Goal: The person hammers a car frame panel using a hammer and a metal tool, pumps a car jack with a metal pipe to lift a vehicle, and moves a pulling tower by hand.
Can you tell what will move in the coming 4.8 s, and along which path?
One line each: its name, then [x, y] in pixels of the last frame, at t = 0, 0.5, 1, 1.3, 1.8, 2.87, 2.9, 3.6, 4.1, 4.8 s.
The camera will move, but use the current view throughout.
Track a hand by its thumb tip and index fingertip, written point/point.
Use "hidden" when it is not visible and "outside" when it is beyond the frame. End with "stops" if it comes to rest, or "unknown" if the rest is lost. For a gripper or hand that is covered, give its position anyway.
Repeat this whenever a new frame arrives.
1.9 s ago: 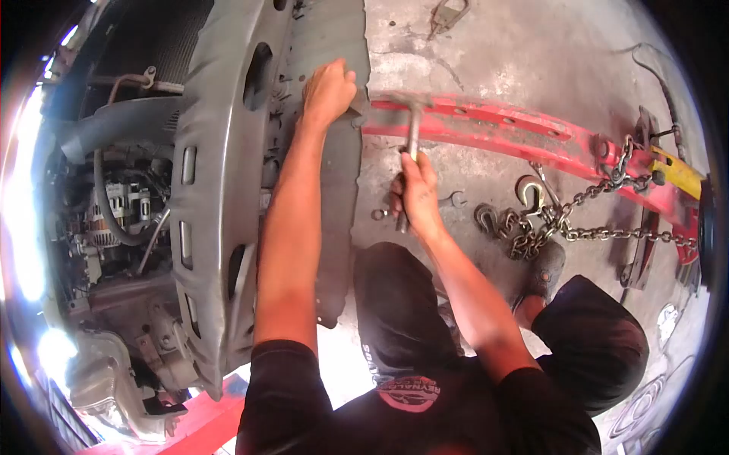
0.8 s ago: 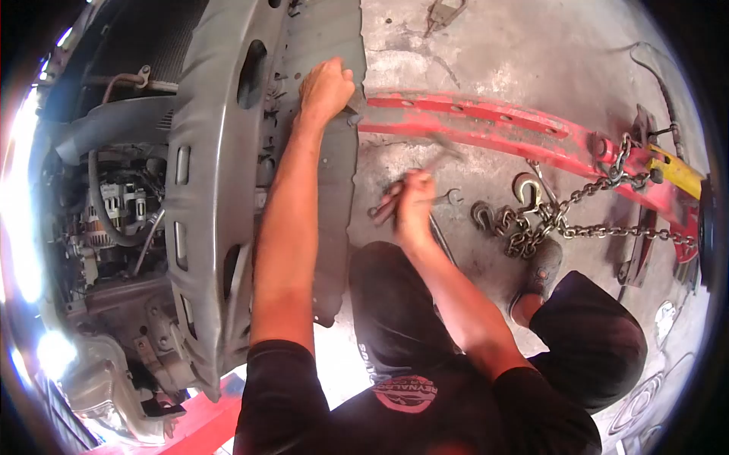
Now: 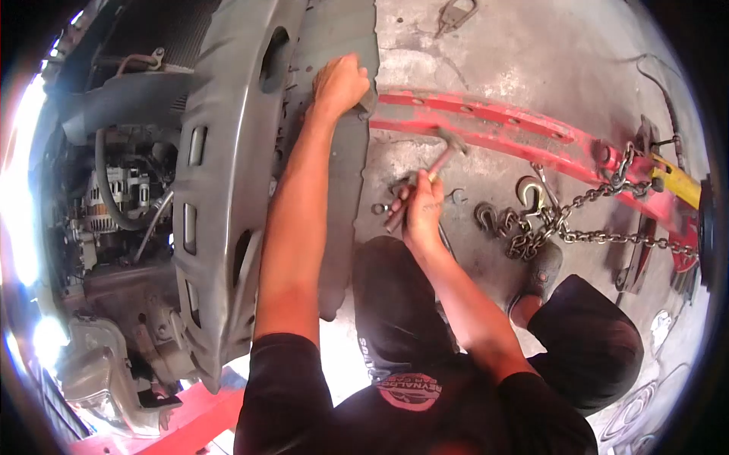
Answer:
small metal-handled hammer: [440, 164] [393, 147] [416, 153] [397, 143] [439, 143] [472, 151] [485, 150] [403, 126] [408, 131] [449, 117]
flat metal plate tool: [366, 102] [364, 104] [366, 102] [366, 102] [365, 100] [367, 100] [367, 99] [358, 97] [365, 97] [360, 73]
left hand: [362, 70]/[354, 68] [359, 71]/[349, 60] [365, 72]/[356, 63] [362, 71]/[355, 67] [361, 69]/[351, 61] [363, 70]/[351, 63] [362, 69]/[351, 63] [358, 65]/[348, 59] [360, 64]/[351, 57] [353, 51]/[341, 45]
right hand: [417, 168]/[411, 176] [387, 167]/[386, 179] [404, 174]/[399, 185] [389, 170]/[388, 182] [427, 160]/[420, 169] [465, 178]/[452, 181] [473, 172]/[459, 176] [412, 149]/[400, 156] [414, 153]/[402, 164] [444, 143]/[435, 154]

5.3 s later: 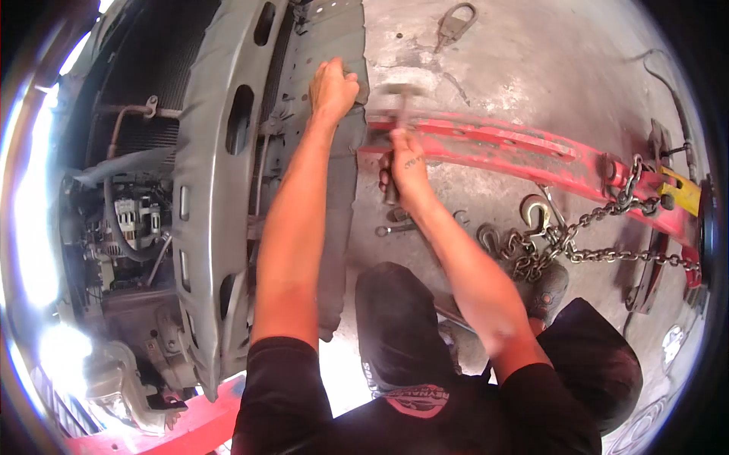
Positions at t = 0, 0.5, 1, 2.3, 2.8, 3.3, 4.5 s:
small metal-handled hammer: [402, 117] [391, 91] [399, 99] [366, 83] [387, 101] [367, 19] outside
flat metal plate tool: [358, 91] [408, 157] [378, 123] [374, 115] [374, 114] [375, 120] [376, 132]
left hand: [351, 76]/[339, 65] [384, 149]/[380, 143] [366, 136]/[366, 126] [376, 127]/[387, 121] [377, 127]/[382, 121] [371, 132]/[379, 128] [371, 147]/[381, 145]
right hand: [403, 131]/[394, 142] [418, 122]/[420, 100] [428, 128]/[429, 105] [404, 114]/[392, 80] [420, 126]/[414, 97] [391, 72]/[391, 44] [386, 23]/[383, 2]

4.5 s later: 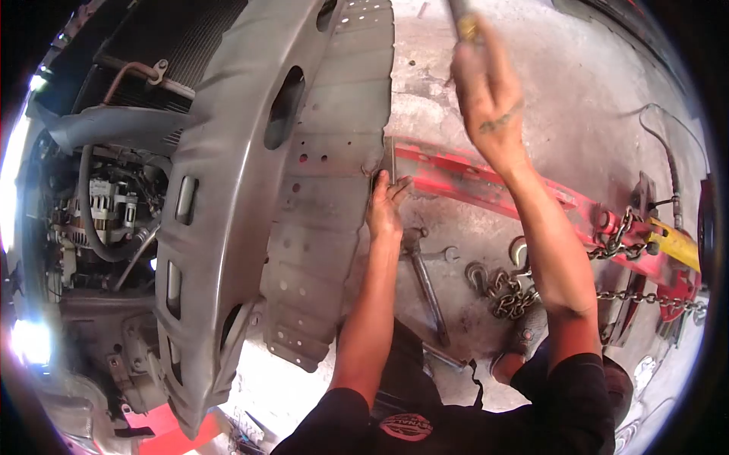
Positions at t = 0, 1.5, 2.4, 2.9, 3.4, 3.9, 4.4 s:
small metal-handled hammer: [461, 16] [465, 112] [469, 104] [466, 102] [449, 96] [422, 220] [402, 229]
flat metal plate tool: [390, 157] [461, 257] hidden hidden hidden hidden hidden
left hand: [384, 172]/[389, 171] [456, 265]/[448, 248] [326, 58]/outside [315, 79]/outside [313, 76]/outside [317, 73]/outside [305, 77]/outside
right hand: [467, 52]/[463, 29] [491, 143]/[495, 137] [490, 132]/[491, 129] [493, 133]/[490, 125] [482, 130]/[477, 121] [442, 246]/[437, 239] [416, 256]/[414, 258]

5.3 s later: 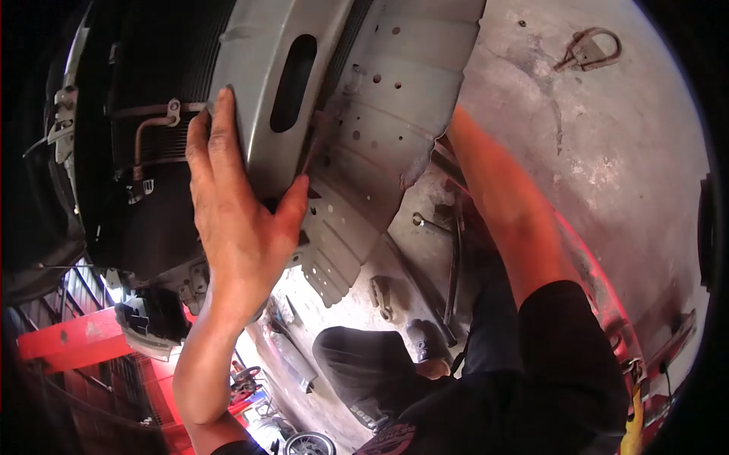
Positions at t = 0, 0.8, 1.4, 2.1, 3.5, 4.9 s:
left hand: [286, 177]/[225, 88] [296, 175]/[238, 86] [302, 170]/[249, 84] [302, 174]/[239, 87] [301, 174]/[235, 94] [400, 362]/[405, 354]
right hand: [412, 70]/[392, 74] [426, 59]/[404, 63] [464, 87]/[423, 88] [459, 101]/[429, 99] [395, 161]/[393, 160] [384, 212]/[385, 202]

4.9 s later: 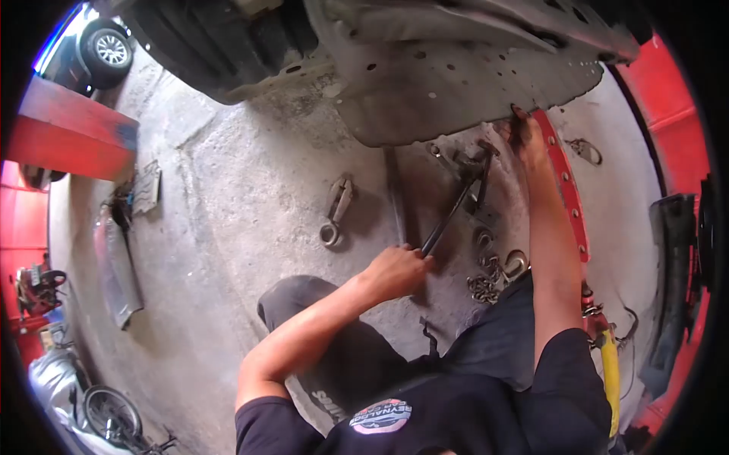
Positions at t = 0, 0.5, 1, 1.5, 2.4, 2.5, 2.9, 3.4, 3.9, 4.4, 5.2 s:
small metal-handled hammer: [483, 180] [483, 180] [474, 182] [419, 241] [419, 241] [419, 241] [419, 241] hidden hidden hidden hidden
left hand: [416, 277]/[425, 265] [388, 282]/[391, 265] [412, 289]/[417, 272] [455, 260]/[456, 248] [482, 307]/[488, 301] [476, 316]/[481, 310] outside unknown
right hand: [517, 106]/[508, 103] [502, 158]/[503, 158] [462, 213]/[472, 203] [451, 280]/[452, 267] [535, 440]/[539, 436] [538, 438]/[540, 434] outside outside outside outside outside

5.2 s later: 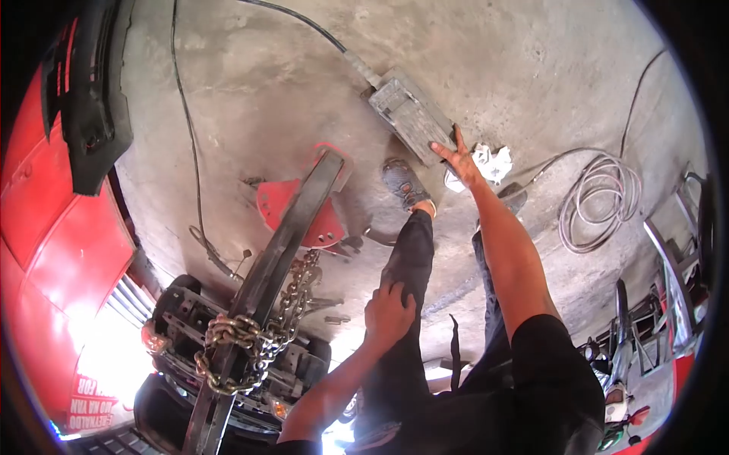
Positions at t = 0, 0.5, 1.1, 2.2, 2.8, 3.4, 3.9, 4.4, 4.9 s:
grey hydraulic foot pump with hose: [412, 117] [392, 89] outside hidden hidden hidden hidden hidden hidden
left hand: [411, 298]/[400, 284] [408, 279]/[397, 270] [463, 174]/[430, 160] unknown
right hand: [433, 147]/[454, 126] [420, 88]/[435, 77] outside unknown

